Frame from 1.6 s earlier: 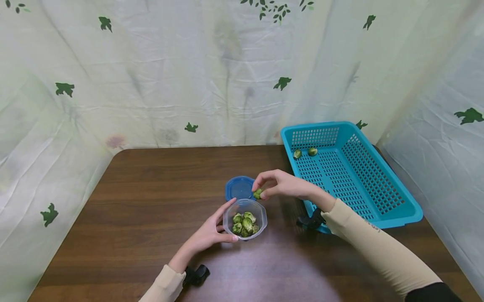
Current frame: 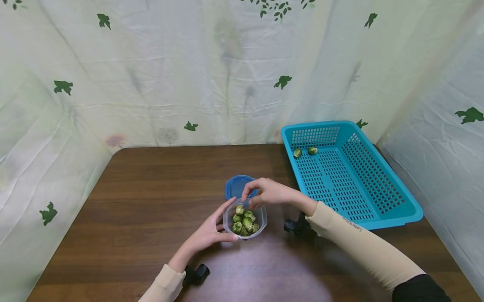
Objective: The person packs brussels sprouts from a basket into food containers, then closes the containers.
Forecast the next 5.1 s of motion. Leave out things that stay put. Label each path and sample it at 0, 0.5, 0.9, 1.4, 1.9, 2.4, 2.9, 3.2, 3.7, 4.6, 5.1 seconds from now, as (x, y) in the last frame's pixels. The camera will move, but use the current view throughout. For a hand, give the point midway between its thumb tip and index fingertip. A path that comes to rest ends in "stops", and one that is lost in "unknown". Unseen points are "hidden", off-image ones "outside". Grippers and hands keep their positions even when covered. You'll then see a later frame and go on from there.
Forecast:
right hand: (240, 203) (251, 188) (262, 177) (274, 165) (285, 153) (293, 147) (295, 147) (294, 148) (293, 152) stops

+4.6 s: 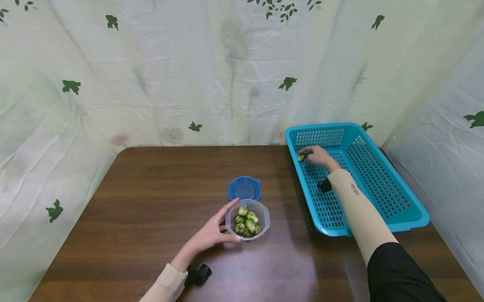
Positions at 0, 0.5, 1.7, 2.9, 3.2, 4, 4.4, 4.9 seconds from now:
brussels sprout: (302, 157) (302, 155) (307, 153) (298, 163) (291, 168) (275, 185) (267, 193) (261, 208)
right hand: (296, 157) (296, 154) (301, 149) (290, 159) (283, 164) (266, 180) (258, 189) (251, 206)

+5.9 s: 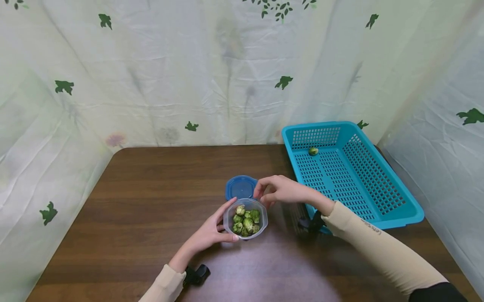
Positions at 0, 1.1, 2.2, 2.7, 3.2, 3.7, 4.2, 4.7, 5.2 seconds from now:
right hand: (252, 199) (271, 174) (294, 151) (305, 146) (310, 143) (308, 143) (306, 146) (305, 150) (306, 153)

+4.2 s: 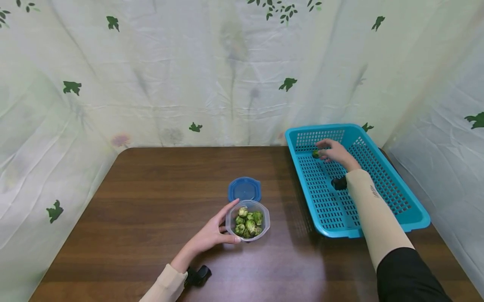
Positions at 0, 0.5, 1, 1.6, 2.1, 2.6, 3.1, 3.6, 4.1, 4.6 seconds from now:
brussels sprout: (316, 154) (316, 154) (317, 156) (315, 160) (317, 151) (316, 148) (313, 153) (303, 162) (290, 170) (276, 181)
right hand: (310, 148) (308, 152) (310, 155) (308, 157) (309, 149) (308, 145) (305, 151) (293, 160) (281, 170) (266, 180)

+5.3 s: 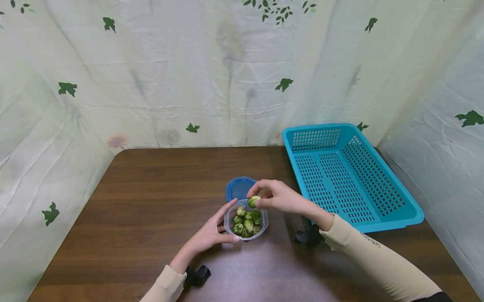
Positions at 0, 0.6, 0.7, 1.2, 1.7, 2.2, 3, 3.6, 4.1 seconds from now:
brussels sprout: (254, 201) (243, 213) (241, 216) (237, 220) stops
left hand: (230, 217) (231, 217) (231, 217) (230, 216) (219, 196) (217, 188) (220, 182) (222, 177) (224, 193)
right hand: (244, 200) (235, 211) (235, 211) (240, 201) (247, 192) (249, 188) (251, 182) (254, 180) (253, 189)

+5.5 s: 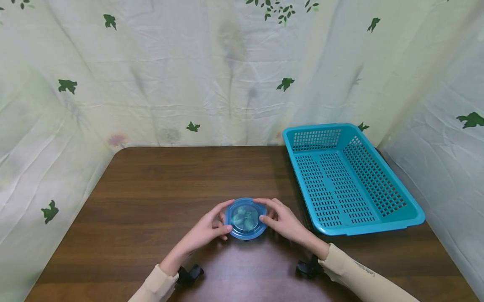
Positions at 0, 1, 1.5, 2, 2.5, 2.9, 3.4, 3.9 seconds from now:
left hand: (227, 215) (227, 213) (227, 209) (227, 208) (229, 213) (230, 217) (230, 216) (221, 198)

